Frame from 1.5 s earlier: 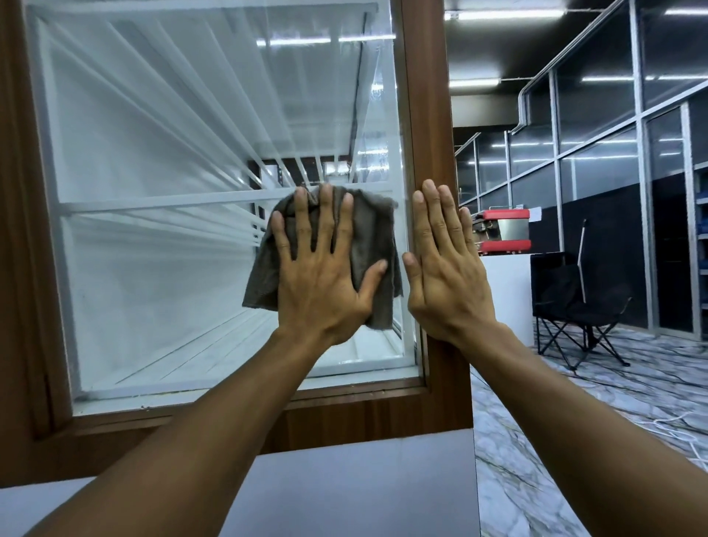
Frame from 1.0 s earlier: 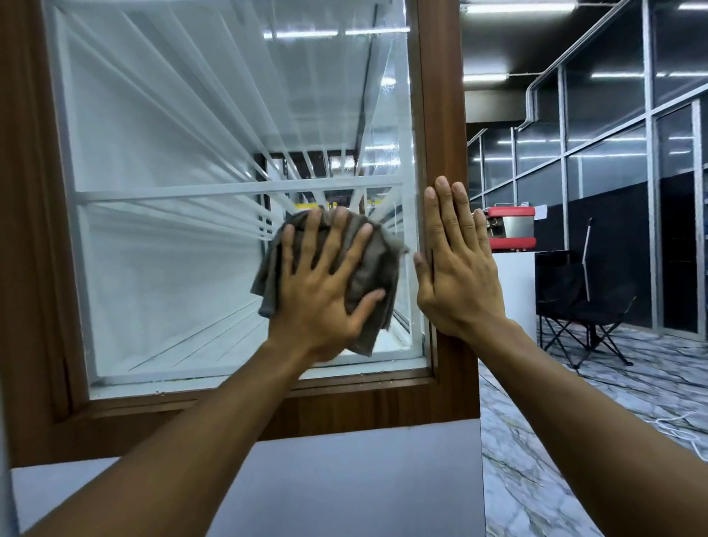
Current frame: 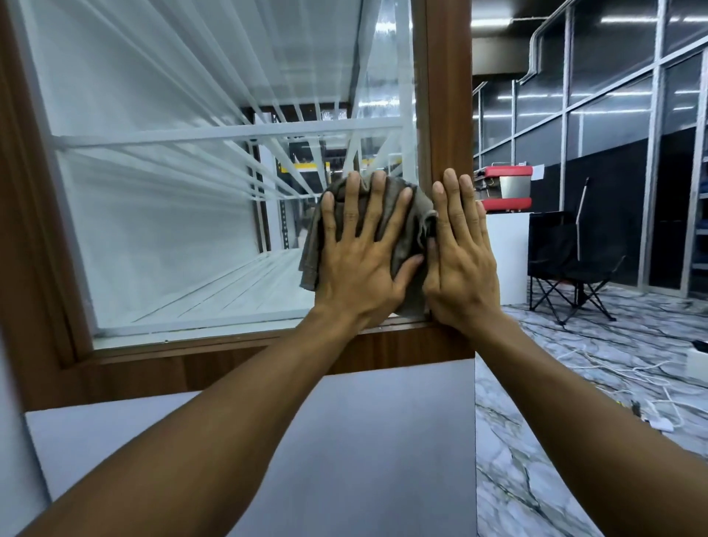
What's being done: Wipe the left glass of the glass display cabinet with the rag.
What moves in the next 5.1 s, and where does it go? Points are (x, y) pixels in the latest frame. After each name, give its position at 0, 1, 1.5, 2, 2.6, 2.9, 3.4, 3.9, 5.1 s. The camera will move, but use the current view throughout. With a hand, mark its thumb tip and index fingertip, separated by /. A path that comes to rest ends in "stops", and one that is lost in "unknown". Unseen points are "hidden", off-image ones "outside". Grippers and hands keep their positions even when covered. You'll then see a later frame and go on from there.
gray rag: (368, 244) (327, 286) (276, 300) (250, 307) (207, 310) (188, 308) (193, 312) (143, 314) (180, 193)
left hand: (419, 252)/(400, 190) (370, 303)/(349, 231) (326, 305)/(292, 241) (299, 307)/(254, 248) (256, 311)/(212, 254) (241, 305)/(184, 255) (243, 317)/(202, 256) (198, 315)/(150, 255) (232, 187)/(181, 130)
right hand: (435, 237)/(445, 184) (400, 263)/(412, 204) (365, 256)/(366, 204) (353, 264)/(349, 209) (274, 280)/(264, 226) (271, 281)/(265, 227) (270, 284)/(266, 229) (271, 286)/(268, 228) (308, 223)/(322, 162)

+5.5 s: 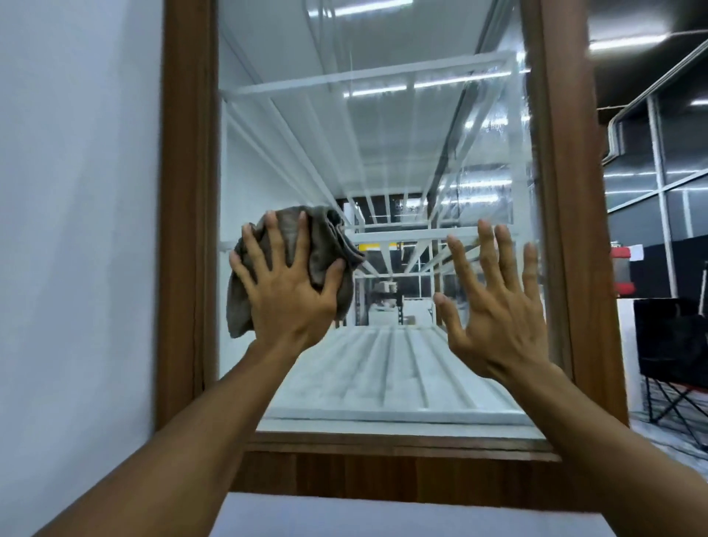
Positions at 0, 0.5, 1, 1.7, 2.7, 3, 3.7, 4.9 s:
gray rag: (292, 268) (298, 263) (370, 342) (449, 399) (426, 355) (369, 311) (300, 254) (464, 15)
left hand: (338, 260)/(300, 215) (348, 257)/(314, 208) (418, 353)/(393, 291) (507, 419)/(466, 348) (475, 368)/(452, 301) (419, 315)/(387, 258) (340, 237)/(297, 197) (507, 13)/outside
right hand: (441, 289)/(461, 230) (442, 291)/(461, 233) (516, 368)/(519, 309) (530, 396)/(536, 335) (511, 363)/(521, 302) (464, 311)/(475, 252) (441, 297)/(449, 240) (556, 3)/outside

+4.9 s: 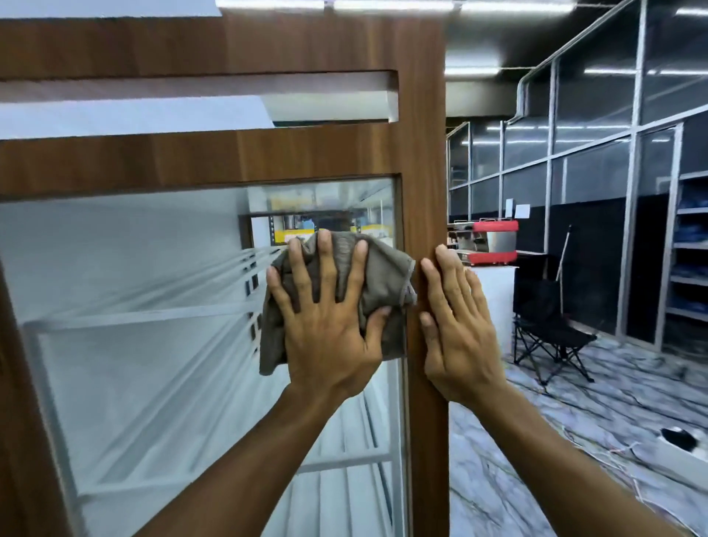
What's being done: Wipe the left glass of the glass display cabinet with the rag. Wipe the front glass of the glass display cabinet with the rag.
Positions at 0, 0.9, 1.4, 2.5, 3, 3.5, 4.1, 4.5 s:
gray rag: (335, 299) (434, 258) (440, 259) (418, 262) (400, 248) (393, 245) (385, 243) (392, 236)
left hand: (380, 300)/(353, 241) (459, 256)/(415, 213) (439, 258)/(430, 216) (406, 257)/(401, 225) (384, 235)/(382, 203) (380, 222)/(379, 199) (374, 234)/(374, 205) (392, 241)/(383, 212)
right hand: (424, 309)/(434, 257) (433, 266)/(402, 244) (415, 261)/(384, 235) (380, 261)/(373, 221) (370, 242)/(365, 211) (367, 245)/(362, 212) (380, 236)/(372, 211) (407, 242)/(391, 209)

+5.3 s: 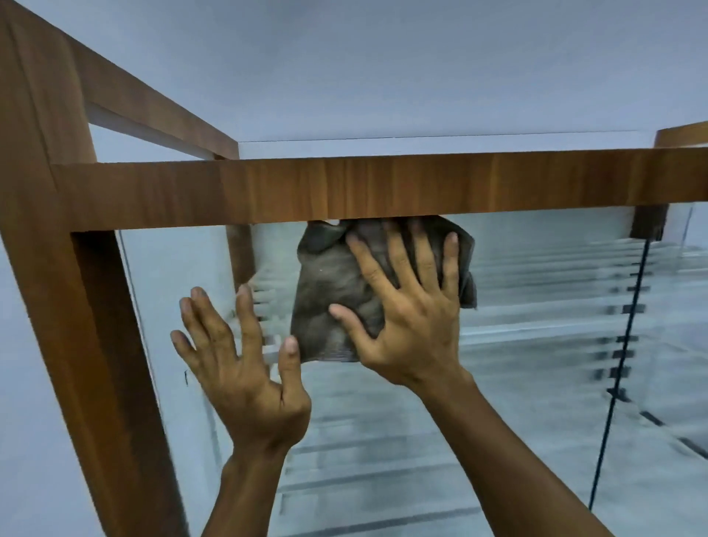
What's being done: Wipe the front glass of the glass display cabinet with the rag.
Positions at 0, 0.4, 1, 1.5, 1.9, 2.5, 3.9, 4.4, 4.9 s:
gray rag: (378, 288) (471, 280) (497, 291) (542, 283) (553, 277) (505, 321) (376, 321) (360, 330) (283, 385)
left hand: (283, 325)/(235, 284) (330, 322)/(296, 281) (412, 295)/(395, 232) (430, 287)/(408, 235) (430, 289)/(401, 239) (423, 292)/(396, 238) (438, 314)/(398, 265) (416, 322)/(378, 270) (336, 371)/(293, 321)
right hand: (335, 297)/(359, 232) (426, 282)/(461, 226) (444, 304)/(480, 242) (498, 291)/(532, 229) (511, 285)/(552, 224) (455, 332)/(495, 270) (478, 312)/(490, 263) (433, 317)/(440, 268) (386, 338)/(394, 290)

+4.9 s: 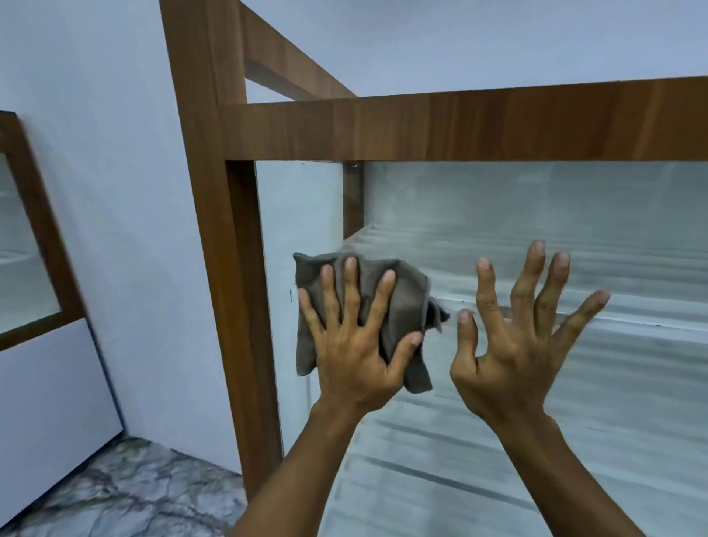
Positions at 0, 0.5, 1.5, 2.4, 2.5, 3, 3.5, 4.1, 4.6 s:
gray rag: (364, 319) (341, 277) (399, 240) (462, 244) (480, 246) (500, 249) (500, 302) (532, 281) (628, 305)
left hand: (415, 321)/(381, 263) (396, 270)/(353, 220) (456, 233)/(414, 172) (533, 218)/(464, 168) (558, 216)/(484, 170) (567, 247)/(529, 177) (564, 322)/(552, 256) (617, 272)/(577, 207) outside/(690, 230)
right hand: (472, 298)/(491, 249) (468, 300)/(490, 249) (514, 250)/(563, 177) (599, 263)/(630, 191) (634, 273)/(669, 199) (634, 281)/(689, 206) (662, 308)/(700, 238) (678, 343)/outside outside

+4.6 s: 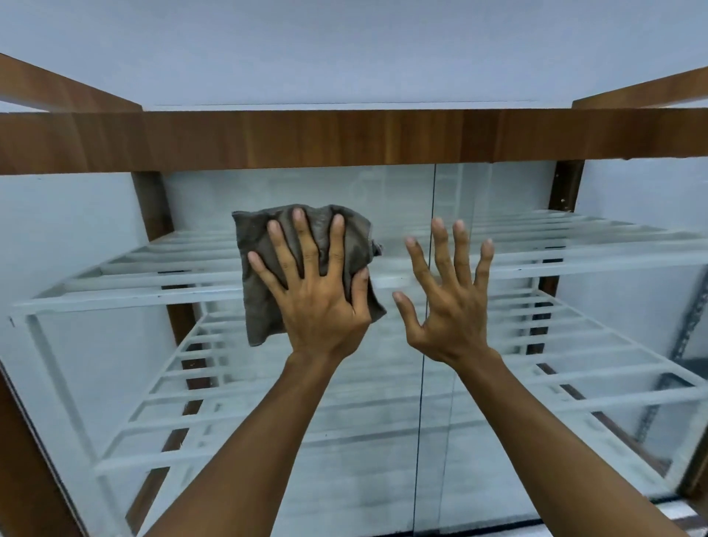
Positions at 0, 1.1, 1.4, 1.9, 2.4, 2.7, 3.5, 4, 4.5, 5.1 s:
gray rag: (310, 272) (353, 329) (361, 322) (360, 351) (358, 377) (360, 392) (369, 412) (372, 433) (367, 458) (355, 481)
left hand: (360, 263)/(331, 214) (395, 326)/(376, 284) (406, 325)/(387, 278) (401, 358)/(390, 309) (398, 392)/(397, 352) (399, 401)/(390, 359) (410, 420)/(406, 384) (411, 439)/(408, 410) (406, 463)/(401, 433) (391, 486)/(384, 454)
right hand: (397, 283)/(416, 230) (423, 307)/(438, 264) (428, 307)/(441, 264) (432, 338)/(442, 298) (430, 391)/(439, 359) (425, 411)/(437, 377) (428, 430)/(435, 394) (431, 430)/(436, 396) (418, 461)/(429, 430) (421, 477)/(428, 447)

